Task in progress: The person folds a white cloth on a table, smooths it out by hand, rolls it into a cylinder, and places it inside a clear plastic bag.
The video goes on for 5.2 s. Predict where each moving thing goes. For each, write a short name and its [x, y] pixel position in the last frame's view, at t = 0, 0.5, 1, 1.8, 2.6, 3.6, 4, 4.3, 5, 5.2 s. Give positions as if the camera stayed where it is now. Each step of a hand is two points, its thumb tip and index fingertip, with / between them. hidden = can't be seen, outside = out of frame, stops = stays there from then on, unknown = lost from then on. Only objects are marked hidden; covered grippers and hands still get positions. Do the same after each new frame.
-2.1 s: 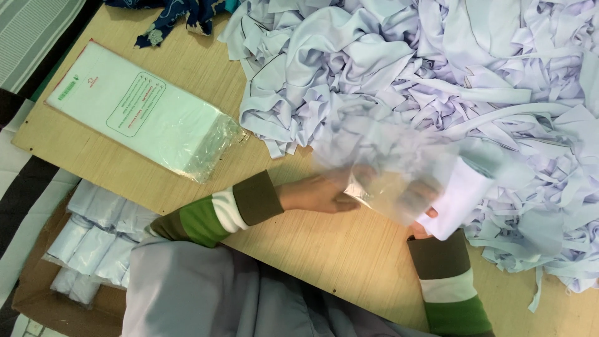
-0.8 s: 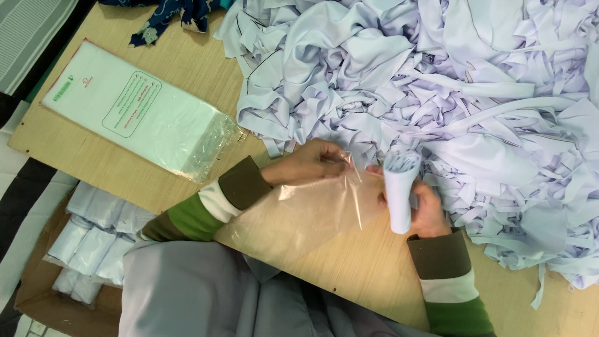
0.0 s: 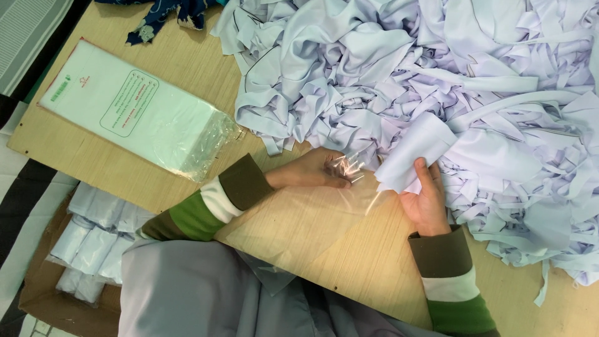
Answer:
rolled white cloth: [416, 154] [406, 156] [383, 170] [385, 171] [376, 180] [369, 207] [363, 222] [349, 233] [370, 182] [368, 178]
clear plastic bag: [304, 215] [312, 214] [310, 224] [316, 227] [313, 229] [311, 233] [318, 238] [316, 241] [338, 176] [340, 174]
left hand: [347, 190]/[346, 179] [351, 197]/[351, 185] [362, 204]/[358, 190] [361, 204]/[363, 177] [362, 187]/[360, 174] [357, 190]/[361, 184] [360, 187]/[363, 183] [363, 189]/[365, 181] [352, 209]/[359, 166] [350, 203]/[359, 158]
right hand: [420, 159]/[419, 143] [411, 164]/[416, 146] [377, 183]/[388, 170] [382, 182]/[390, 169] [380, 188]/[385, 171] [378, 187]/[379, 177] [366, 198]/[368, 194] [351, 208]/[349, 200] [403, 170]/[402, 168] [395, 174]/[401, 169]

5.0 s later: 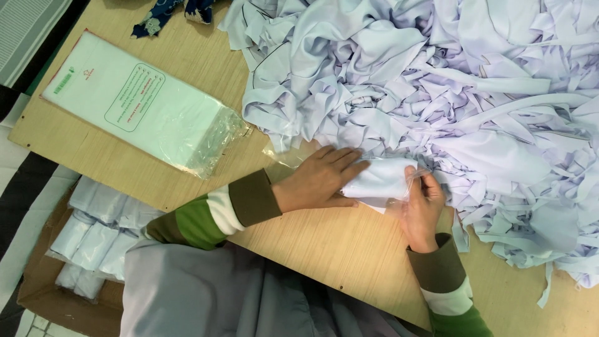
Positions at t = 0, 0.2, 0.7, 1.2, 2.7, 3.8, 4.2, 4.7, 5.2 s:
rolled white cloth: [377, 181] [375, 176] [375, 179] [370, 191] [386, 164] [386, 144] [383, 148] [364, 141] [343, 143]
clear plastic bag: [344, 174] [347, 172] [348, 174] [353, 180] [389, 163] [387, 154] [384, 160] [365, 152] [362, 163]
left hand: [358, 207]/[367, 164] [357, 201]/[367, 156] [359, 194]/[373, 159] [357, 201]/[385, 182] [371, 208]/[392, 197] [369, 227]/[372, 223] [360, 159]/[345, 152] [361, 174]/[363, 164] [380, 183]/[375, 174]
right hand: [410, 168]/[409, 167] [402, 173]/[407, 168] [395, 191]/[418, 171] [382, 199]/[400, 201] [367, 213]/[365, 207] [358, 193]/[376, 163] [360, 186]/[372, 179] [377, 187]/[375, 182] [380, 185]/[374, 168]

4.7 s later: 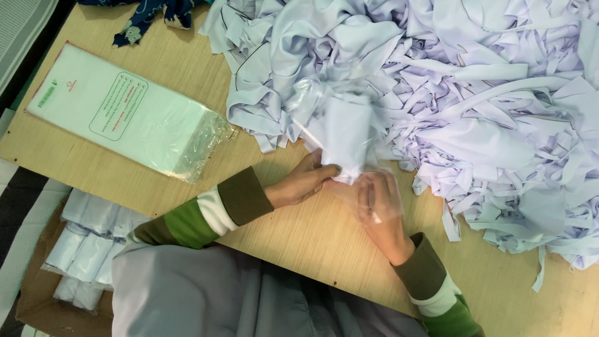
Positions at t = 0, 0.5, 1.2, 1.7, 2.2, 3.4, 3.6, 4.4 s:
rolled white cloth: [346, 137] [326, 139] [339, 146] [351, 165] [374, 144] [364, 160] [363, 154] [352, 146]
clear plastic bag: [348, 147] [345, 158] [352, 157] [361, 167] [378, 168] [376, 182] [375, 181] [372, 179]
left hand: [346, 169]/[348, 159] [362, 177]/[359, 169] [351, 150]/[346, 150] [357, 172]/[356, 162] [361, 183]/[367, 190] [360, 197]/[355, 179] [354, 193]/[350, 162] [354, 166]/[344, 148]
right hand: [361, 181]/[360, 177] [365, 179]/[359, 163] [365, 162]/[363, 159] [347, 184]/[352, 179] [366, 173]/[362, 170] [372, 194]/[363, 193] [374, 190]/[369, 197] [371, 173]/[367, 178]

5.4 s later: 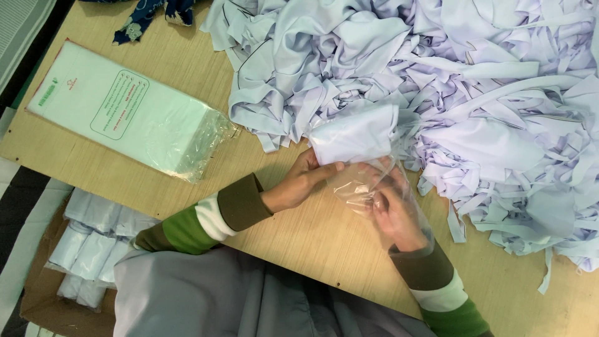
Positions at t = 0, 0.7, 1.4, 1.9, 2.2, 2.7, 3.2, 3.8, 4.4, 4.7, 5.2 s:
rolled white cloth: [354, 134] [349, 145] [339, 181] [337, 187] [342, 180] [336, 174] [355, 162] [320, 186] [241, 127] stops
clear plastic bag: [373, 168] [394, 175] [379, 194] [374, 198] [381, 191] [387, 177] [420, 144] [345, 129] [217, 76] stops
pile of white fabric scraps: [433, 86] [433, 86] [433, 86] [433, 86] [433, 86] [433, 86] [433, 86] [433, 86] [408, 78] [421, 76] [465, 83]
left hand: [348, 165]/[353, 148] [323, 133]/[335, 135] [334, 150]/[336, 133] [345, 172]/[346, 161] [334, 154]/[335, 163] [340, 170]/[341, 155] [340, 158]/[347, 139] [293, 188]/[305, 154] [248, 131]/[219, 92] [331, 151]/[333, 112] [359, 134]/[375, 116]
right hand: [378, 180]/[375, 156] [413, 191]/[389, 147] [386, 186]/[371, 167] [364, 210]/[365, 171] [393, 175]/[375, 167] [437, 165]/[406, 151] [390, 185]/[383, 143] [360, 142]/[349, 155] [325, 88]/[332, 56] [345, 116]/[353, 94] [423, 156]/[457, 137]

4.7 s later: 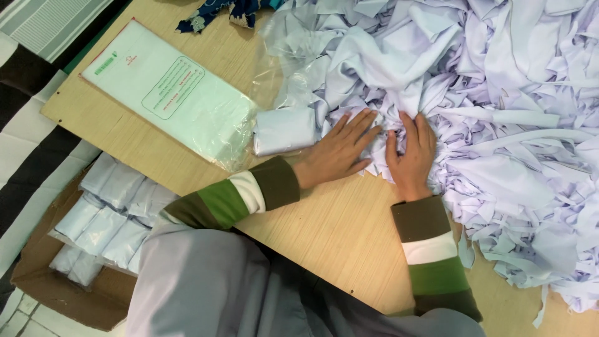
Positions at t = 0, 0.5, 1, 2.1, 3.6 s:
pile of white fabric scraps: [459, 108] [498, 120] [483, 116] [472, 118] [480, 129]
left hand: [371, 161]/[383, 126] [400, 149]/[421, 135] [486, 186]/[510, 167] [447, 146]/[483, 124] [468, 208]/[494, 195]
right hand: [391, 131]/[403, 113] [455, 178]/[491, 164] [492, 198]/[502, 182] [549, 215]/[564, 198] [589, 219]/outside

